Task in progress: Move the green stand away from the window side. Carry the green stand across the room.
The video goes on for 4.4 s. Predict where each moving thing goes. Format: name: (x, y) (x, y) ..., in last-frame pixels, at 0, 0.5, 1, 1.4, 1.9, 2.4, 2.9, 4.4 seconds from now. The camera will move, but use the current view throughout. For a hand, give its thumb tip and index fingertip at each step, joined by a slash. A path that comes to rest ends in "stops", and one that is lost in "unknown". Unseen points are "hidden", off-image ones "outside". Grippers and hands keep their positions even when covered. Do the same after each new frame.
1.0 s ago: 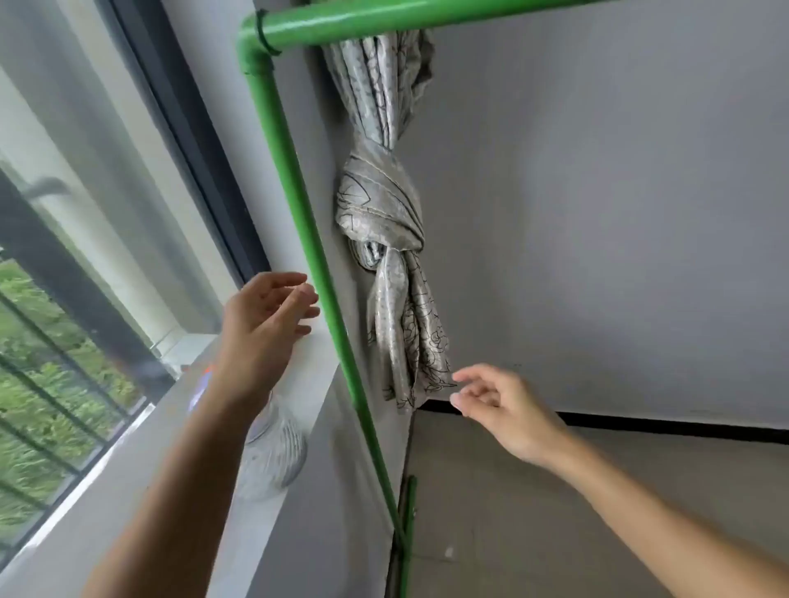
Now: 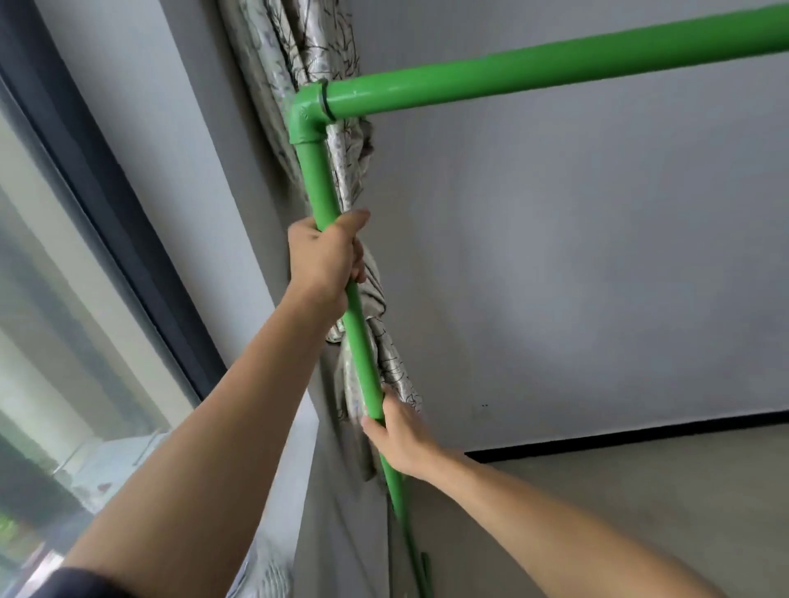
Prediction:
green pipe stand: (323, 197) (535, 172) outside outside outside outside outside outside
left hand: (370, 217)/(344, 237) (563, 197)/(549, 208) outside outside outside outside outside outside
right hand: (365, 412)/(374, 402) (515, 396)/(516, 386) (698, 376)/(713, 378) outside outside outside outside outside

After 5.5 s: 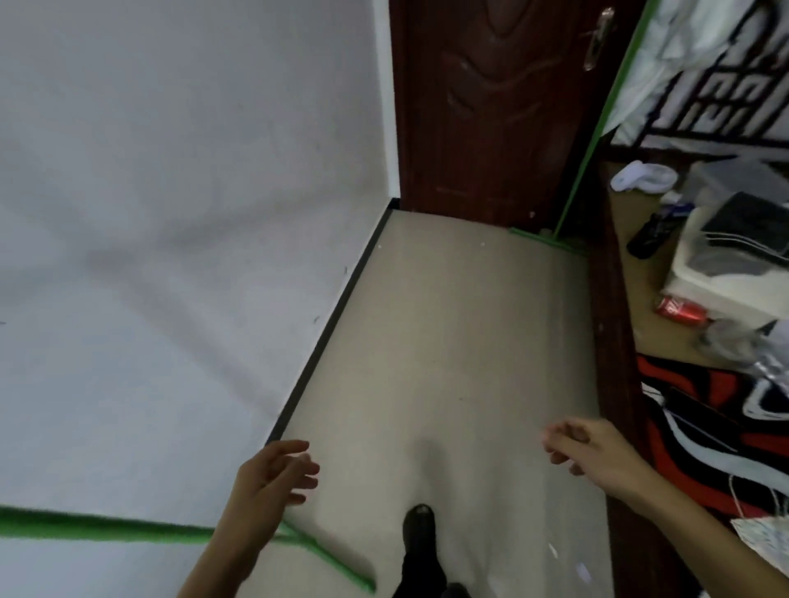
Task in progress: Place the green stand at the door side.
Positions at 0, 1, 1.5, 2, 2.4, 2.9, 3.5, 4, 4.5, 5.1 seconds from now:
green pipe stand: (111, 529) (111, 529) (111, 529) (111, 529) (111, 529) outside outside outside outside outside
left hand: (303, 460)/(311, 453) (482, 179)/(486, 183) unknown
right hand: (545, 438)/(546, 447) (649, 217)/(647, 220) (639, 133)/(635, 138) (645, 55)/(646, 49) (647, 6)/(655, 8) (610, 6)/(618, 9) (517, 10)/(528, 12) (447, 9)/(453, 12) (407, 21)/(413, 24) (413, 25)/(422, 26)

